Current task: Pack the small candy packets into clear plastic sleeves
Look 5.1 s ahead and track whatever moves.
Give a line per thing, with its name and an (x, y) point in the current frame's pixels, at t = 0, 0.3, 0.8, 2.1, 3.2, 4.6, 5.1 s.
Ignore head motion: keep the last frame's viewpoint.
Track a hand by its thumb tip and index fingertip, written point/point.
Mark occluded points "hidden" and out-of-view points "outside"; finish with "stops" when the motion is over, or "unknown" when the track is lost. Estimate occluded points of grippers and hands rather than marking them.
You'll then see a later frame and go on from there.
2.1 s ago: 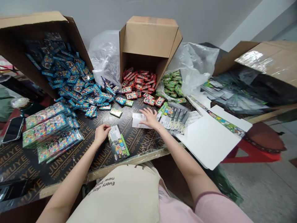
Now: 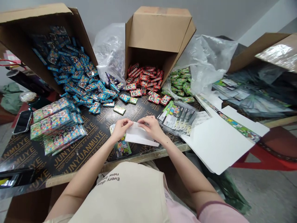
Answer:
filled clear candy sleeve: (121, 144) (121, 144) (121, 144) (121, 142) (119, 145) (114, 146) (113, 147)
white paper slip: (141, 134) (139, 135) (139, 136) (138, 128) (141, 129) stops
left hand: (135, 122)/(133, 126) (133, 121)/(131, 124) (135, 123)/(133, 126) (127, 121)/(125, 118) (120, 130)/(118, 130) (116, 132)/(116, 131) (112, 135)/(116, 134)
right hand: (138, 123)/(137, 125) (141, 121)/(140, 124) (138, 123)/(137, 113) (144, 124)/(150, 111) (116, 127)/(117, 107) (120, 128)/(121, 116) (124, 122)/(124, 119)

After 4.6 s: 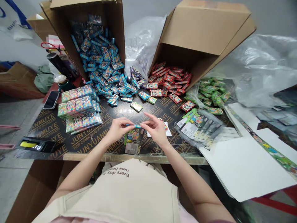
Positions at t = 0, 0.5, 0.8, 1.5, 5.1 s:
left hand: (135, 127)/(135, 126) (131, 129)/(135, 129) (130, 129)/(131, 130) (135, 137)/(134, 130) unknown
right hand: (141, 124)/(143, 113) (148, 119)/(147, 116) (132, 125)/(135, 128) (131, 121)/(134, 115) unknown

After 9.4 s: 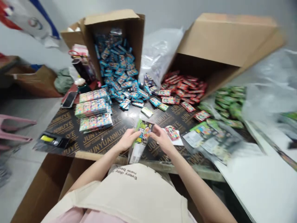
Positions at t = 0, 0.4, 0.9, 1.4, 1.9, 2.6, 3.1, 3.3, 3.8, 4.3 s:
clear sleeve with green label: (141, 141) (143, 136) (144, 138) (149, 142) (152, 146) (150, 145) (143, 131) (134, 138) (134, 137) (130, 138)
blue candy packet: (155, 102) (155, 102) (155, 102) (155, 102) (155, 102) (155, 102) (155, 102) (156, 101) (142, 131) (157, 134)
left hand: (144, 132)/(143, 137) (142, 127)/(138, 133) (144, 132)/(143, 129) (146, 130)/(147, 129) (149, 136)/(148, 133) (146, 139)/(146, 139) (129, 122)/(128, 121) (121, 125)/(119, 124) (143, 124)/(143, 129) (131, 148)/(144, 141)
right hand: (149, 131)/(149, 124) (147, 144)/(143, 134) (150, 136)/(147, 130) (156, 129)/(154, 127) (153, 135)/(152, 133) (158, 141)/(153, 137) (152, 118)/(155, 107) (155, 105)/(162, 96) (142, 139)/(143, 123) (153, 139)/(155, 126)

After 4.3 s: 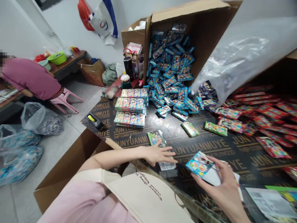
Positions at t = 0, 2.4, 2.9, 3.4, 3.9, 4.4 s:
clear sleeve with green label: (162, 152) hidden hidden (161, 138) (161, 145) (168, 148)
blue candy packet: (200, 164) hidden hidden hidden hidden (173, 146)

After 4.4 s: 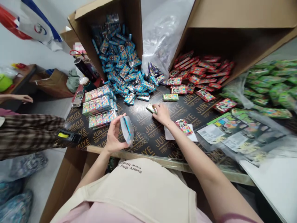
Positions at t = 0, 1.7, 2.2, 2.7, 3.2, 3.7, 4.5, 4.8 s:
clear sleeve with green label: (126, 130) (133, 131) (132, 132) (131, 132) (125, 134) (125, 134) (135, 132) (136, 128)
purple candy packet: hidden hidden hidden hidden (148, 109) (150, 135) (151, 133) hidden
left hand: (133, 139)/(122, 117) (144, 140)/(142, 123) unknown
right hand: (154, 112)/(153, 106) (154, 68)/(155, 70) unknown

